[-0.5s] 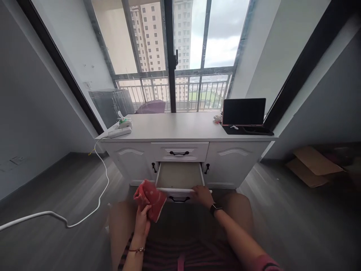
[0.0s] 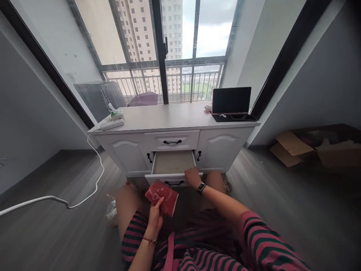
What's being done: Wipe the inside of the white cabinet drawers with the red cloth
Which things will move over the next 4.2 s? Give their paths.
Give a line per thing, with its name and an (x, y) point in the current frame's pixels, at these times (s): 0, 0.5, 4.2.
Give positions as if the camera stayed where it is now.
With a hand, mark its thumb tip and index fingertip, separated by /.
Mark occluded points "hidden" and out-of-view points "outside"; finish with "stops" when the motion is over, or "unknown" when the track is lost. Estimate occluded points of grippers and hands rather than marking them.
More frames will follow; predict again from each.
red cloth: (162, 197) (164, 206) (163, 182)
left hand: (163, 198)/(159, 193) (165, 205)/(162, 200) (166, 180)/(162, 179)

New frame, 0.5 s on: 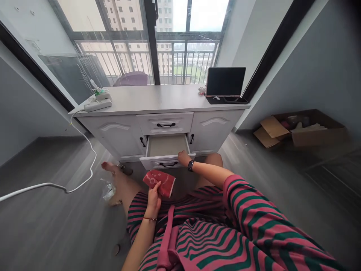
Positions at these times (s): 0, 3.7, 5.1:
red cloth: (159, 183) (158, 163) hidden
left hand: (161, 182)/(157, 178) (160, 161)/(157, 160) (116, 137)/(109, 132)
right hand: (179, 158)/(180, 158) (178, 154)/(177, 156) (166, 166)/(162, 165)

